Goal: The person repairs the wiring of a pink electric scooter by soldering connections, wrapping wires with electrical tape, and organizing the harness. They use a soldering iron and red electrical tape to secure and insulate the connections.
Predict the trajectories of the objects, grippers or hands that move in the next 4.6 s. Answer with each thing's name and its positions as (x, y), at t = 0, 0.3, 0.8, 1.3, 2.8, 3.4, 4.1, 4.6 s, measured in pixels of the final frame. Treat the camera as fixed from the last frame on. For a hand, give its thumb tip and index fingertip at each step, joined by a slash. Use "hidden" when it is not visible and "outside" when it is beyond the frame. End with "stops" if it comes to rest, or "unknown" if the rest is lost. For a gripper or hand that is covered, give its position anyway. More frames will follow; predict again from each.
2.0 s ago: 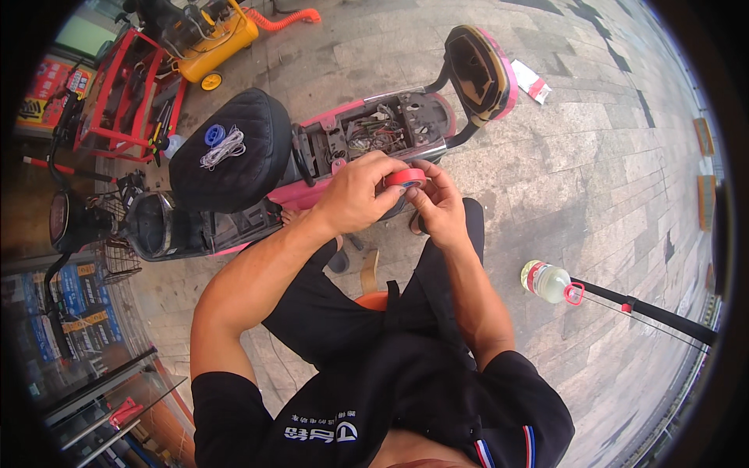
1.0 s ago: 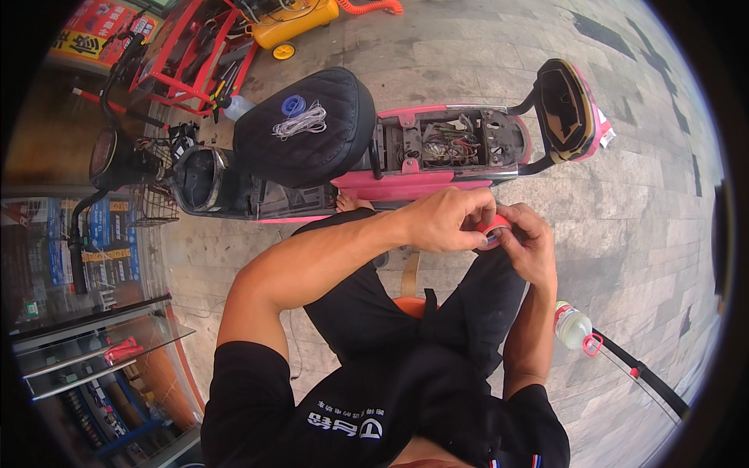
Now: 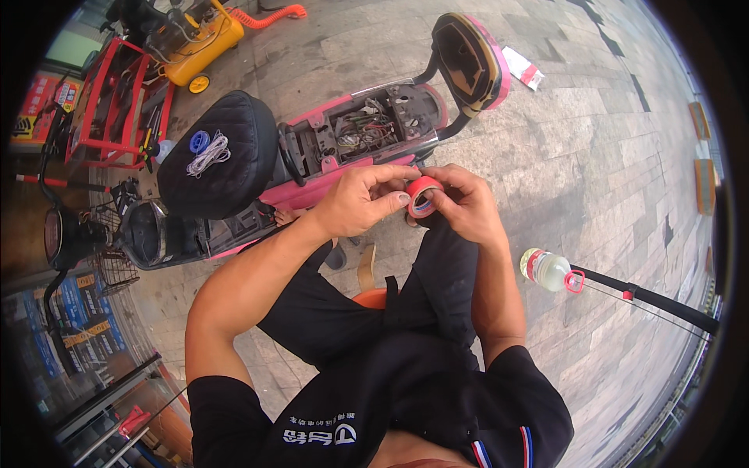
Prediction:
red electrical tape roll: (424, 197) (426, 199) (422, 218) (422, 207) stops
left hand: (405, 198)/(418, 176) (405, 198)/(420, 183) (406, 207)/(408, 204) (402, 199)/(417, 188) (410, 204)/(414, 192) (405, 199)/(413, 188) (400, 195)/(402, 187) (399, 200)/(402, 191)
right hand: (431, 193)/(422, 175) (434, 194)/(424, 175) (428, 208)/(418, 192) (426, 197)/(419, 183) (424, 196)/(419, 183) (426, 195)/(420, 180) (421, 198)/(411, 185) (423, 199)/(414, 185)

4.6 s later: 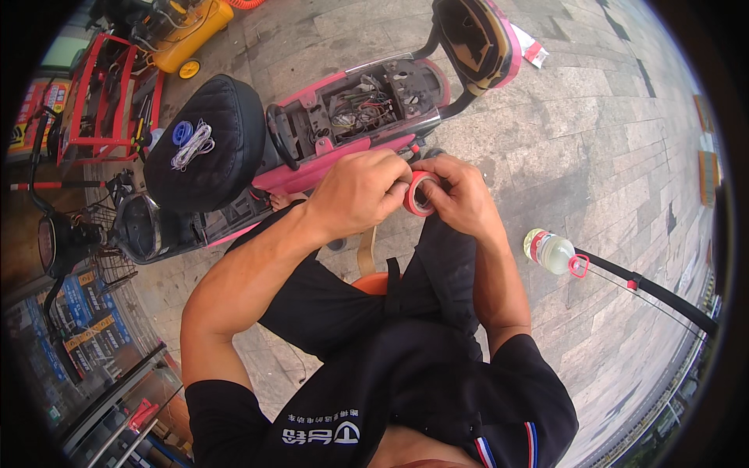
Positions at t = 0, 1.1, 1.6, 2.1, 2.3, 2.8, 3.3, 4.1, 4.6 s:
red electrical tape roll: (420, 193) (419, 192) (402, 177) (384, 181) (397, 173) (406, 162) (366, 136) (358, 133) (355, 136)
left hand: (399, 186)/(402, 176) (400, 187)/(401, 178) (383, 171)/(384, 170) (367, 171)/(365, 163) (343, 132)/(339, 116) (346, 131)/(341, 126) (344, 116)/(348, 113) (335, 123)/(343, 114) (334, 121)/(344, 117)
right hand: (425, 184)/(415, 168) (413, 179)/(403, 179) (403, 198)/(411, 165) (391, 189)/(395, 170) (400, 179)/(405, 167) (412, 168)/(412, 157) (373, 141)/(372, 133) (371, 129)/(365, 123) (368, 133)/(361, 126)

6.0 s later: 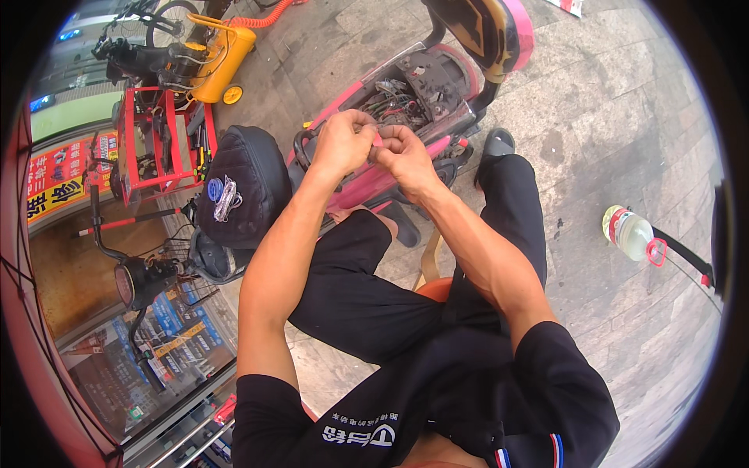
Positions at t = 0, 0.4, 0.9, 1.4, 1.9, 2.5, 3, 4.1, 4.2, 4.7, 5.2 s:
red electrical tape roll: (378, 142) (385, 141) (383, 142) (379, 142) (380, 145) (377, 147) (382, 147) (387, 144) (386, 142) (379, 130) (385, 119)
left hand: (369, 127)/(367, 124) (357, 135)/(366, 128) (355, 135)/(362, 124) (356, 136)/(367, 127) (358, 139)/(365, 132) (365, 134)/(362, 132) (370, 137)/(368, 138) (385, 157)/(380, 152) (385, 158)/(381, 154) (381, 149)/(372, 144) (369, 144)/(368, 142)
right hand: (374, 152)/(374, 136) (389, 146)/(384, 127) (388, 151)/(381, 131) (386, 153)/(378, 133) (384, 155)/(378, 137) (378, 154)/(379, 139) (382, 158)/(385, 142) (376, 133)/(378, 124) (377, 134)/(378, 124) (378, 135)/(385, 120) (398, 128)/(390, 100)

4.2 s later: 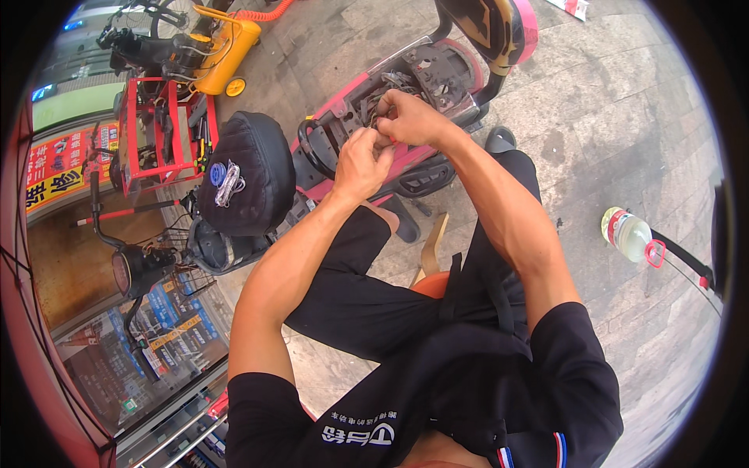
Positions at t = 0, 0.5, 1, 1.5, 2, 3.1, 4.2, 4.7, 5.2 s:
red electrical tape roll: (390, 132) (383, 121) (390, 110) (391, 133) (385, 132) (387, 119) (391, 120) (394, 112) (391, 98)
spliced scooter wire: hidden hidden (378, 130) (376, 123) hidden hidden hidden (378, 107) (384, 119)
left hand: (389, 149)/(385, 145) (385, 140)/(376, 135) (373, 134)/(372, 133) (372, 124)/(373, 126) (377, 127)/(368, 132) (387, 140)/(383, 128) (386, 101)/(386, 107) (371, 100)/(367, 100) (380, 121)/(381, 118)
right hand: (382, 125)/(383, 115) (382, 126)/(390, 112) (402, 119)/(395, 92) (400, 149)/(400, 131) (386, 146)/(390, 135) (387, 119)/(396, 111) (385, 128)/(400, 112) (395, 122)/(400, 101) (404, 111)/(400, 93)

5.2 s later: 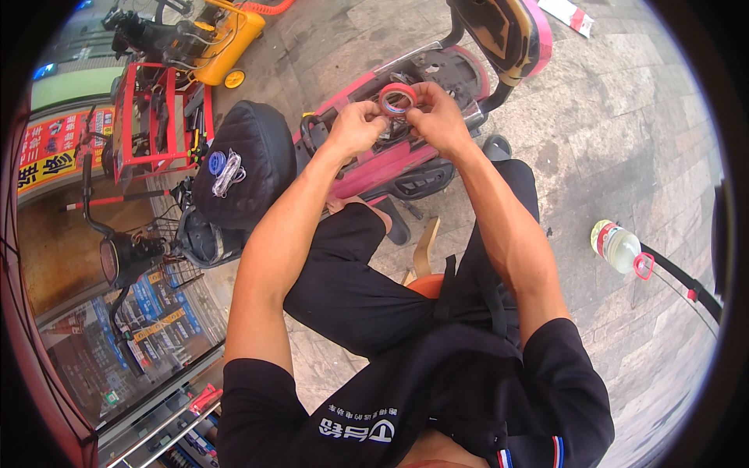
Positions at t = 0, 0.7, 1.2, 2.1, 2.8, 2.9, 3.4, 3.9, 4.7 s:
red electrical tape roll: (397, 99) (403, 126) (399, 130) (395, 127) (399, 116) (399, 112) (406, 107) (408, 140) (395, 130)
left hand: (383, 121)/(383, 118) (376, 115)/(382, 118) (386, 112)/(380, 117) (392, 123)/(390, 133) (397, 131)/(395, 125) (397, 129)/(394, 126) (384, 125)/(384, 128) (384, 121)/(387, 125) (391, 125)/(383, 122)
right hand: (409, 113)/(406, 95) (408, 142)/(414, 119) (400, 149)/(410, 125) (393, 140)/(392, 132) (395, 112)/(393, 99) (397, 111)/(395, 95) (408, 105)/(408, 85) (413, 157)/(417, 141) (386, 140)/(394, 133)

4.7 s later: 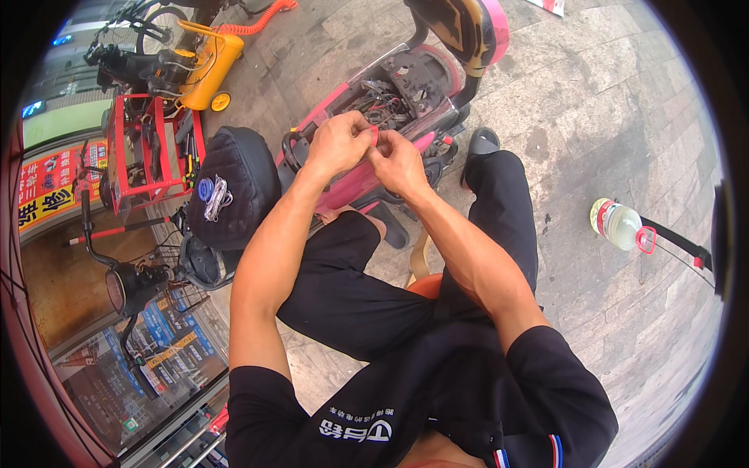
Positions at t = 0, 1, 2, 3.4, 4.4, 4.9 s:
red electrical tape roll: (374, 137) (381, 143) (397, 162) hidden (452, 199) (435, 207)
spliced scooter wire: hidden (371, 133) (389, 135) (390, 130) (380, 111) (364, 119)
left hand: (370, 132)/(362, 131) (369, 134)/(369, 137) (383, 140)/(377, 146) (382, 126)/(383, 133) (376, 120)/(370, 116) (362, 122)/(358, 122)
right hand: (366, 148)/(374, 140) (379, 152)/(384, 140) (391, 144)/(385, 151) (392, 136)/(394, 139) (442, 170)/(442, 177) (429, 186)/(428, 193)

